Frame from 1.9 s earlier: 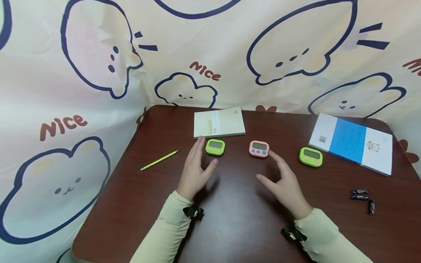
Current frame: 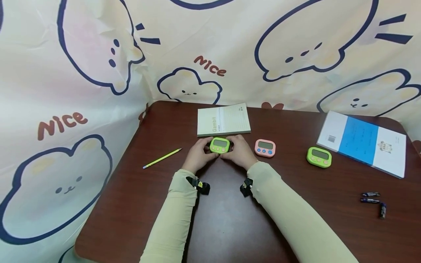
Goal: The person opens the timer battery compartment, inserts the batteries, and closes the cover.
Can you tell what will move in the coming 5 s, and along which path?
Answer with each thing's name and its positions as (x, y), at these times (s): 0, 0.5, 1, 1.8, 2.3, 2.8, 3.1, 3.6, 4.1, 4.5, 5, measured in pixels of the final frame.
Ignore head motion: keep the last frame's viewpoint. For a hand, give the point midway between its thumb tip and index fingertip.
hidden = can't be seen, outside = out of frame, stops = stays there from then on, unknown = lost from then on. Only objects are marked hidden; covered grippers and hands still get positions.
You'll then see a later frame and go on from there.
green digital timer: (220, 145) (222, 150) (238, 157) (272, 162) (269, 161) (267, 159) (268, 159) (269, 159) (270, 160) (271, 161) (268, 162)
left hand: (211, 146) (214, 150) (230, 157) (261, 162) (259, 161) (256, 160) (256, 159) (257, 159) (259, 162) (261, 164) (256, 162)
right hand: (218, 148) (222, 151) (239, 159) (272, 162) (268, 162) stops

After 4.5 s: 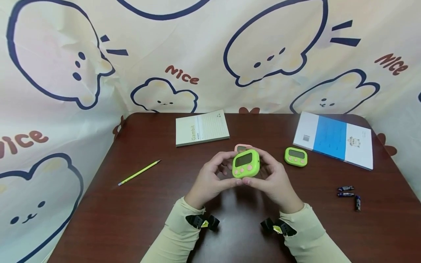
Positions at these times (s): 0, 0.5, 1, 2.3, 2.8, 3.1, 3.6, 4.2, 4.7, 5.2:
green digital timer: (246, 164) (243, 165) (247, 161) (242, 173) (242, 178) (242, 178) (247, 172) stops
green battery cover: hidden hidden (248, 155) (242, 164) (242, 168) (241, 169) (247, 162) stops
left hand: (237, 168) (232, 166) (232, 163) (233, 164) (233, 169) (232, 169) (243, 171) (241, 175) stops
right hand: (241, 163) (242, 165) (249, 158) (241, 163) (240, 167) (239, 167) (246, 161) (245, 161) stops

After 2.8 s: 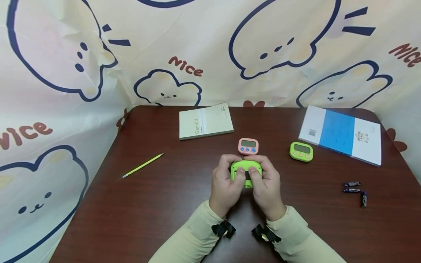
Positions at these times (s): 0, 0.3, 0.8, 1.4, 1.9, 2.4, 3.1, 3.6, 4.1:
green digital timer: (246, 173) (246, 173) (251, 168) (250, 169) (250, 169) (250, 171) (243, 164) (240, 162) (238, 160)
green battery cover: (246, 164) (246, 164) (253, 157) (250, 159) (250, 158) (250, 160) (265, 154) (274, 169) (277, 182)
left hand: (237, 164) (236, 164) (248, 166) (246, 170) (245, 169) (245, 170) (238, 165) (234, 163) (232, 161)
right hand: (244, 162) (243, 163) (250, 156) (250, 157) (249, 157) (251, 159) (266, 155) (277, 169) (281, 181)

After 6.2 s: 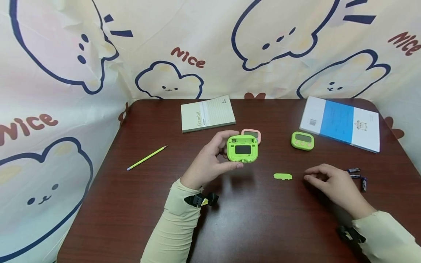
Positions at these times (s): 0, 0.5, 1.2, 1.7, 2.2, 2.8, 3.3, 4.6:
green digital timer: (242, 148) (241, 148) (240, 148) (240, 147) (241, 148) (246, 151) (246, 151) (251, 155)
black AAA battery: (364, 184) (365, 182) (367, 180) (346, 165) (311, 155) (274, 144) (252, 143) (250, 146)
left hand: (236, 150) (235, 150) (234, 150) (234, 149) (235, 149) (239, 152) (240, 152) (246, 155)
right hand: (302, 175) (348, 175) (368, 178) (352, 166) (315, 158) (278, 147) (258, 143) (259, 145)

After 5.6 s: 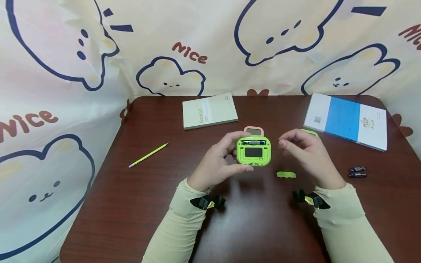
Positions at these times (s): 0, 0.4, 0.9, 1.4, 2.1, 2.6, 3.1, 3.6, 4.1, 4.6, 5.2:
green battery cover: (286, 175) (286, 175) (283, 174) (283, 170) (278, 143) (260, 127) (246, 136) (243, 139) (244, 134) (248, 136) (250, 138)
right hand: (274, 143) (275, 159) (284, 172) (286, 173) (283, 143) (268, 126) (254, 134) (253, 139) (247, 150) stops

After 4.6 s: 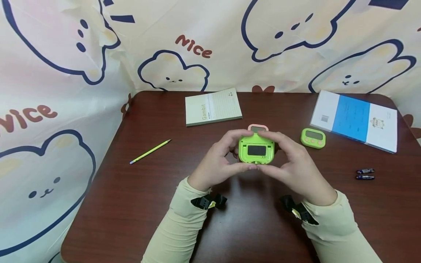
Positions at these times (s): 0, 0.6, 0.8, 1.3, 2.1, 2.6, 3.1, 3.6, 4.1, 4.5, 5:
green digital timer: (257, 149) (257, 150) (257, 150) (261, 153) (267, 145) (260, 148) (258, 147) (256, 145) (256, 143) (255, 138) (256, 137)
left hand: (249, 151) (250, 153) (250, 152) (251, 152) (251, 149) (250, 148) (249, 148) (247, 146) (244, 144) (237, 139) (237, 138)
right hand: (254, 151) (255, 152) (257, 148) (256, 153) (261, 147) (256, 148) (256, 148) (257, 145) (260, 143) (267, 138) (267, 138)

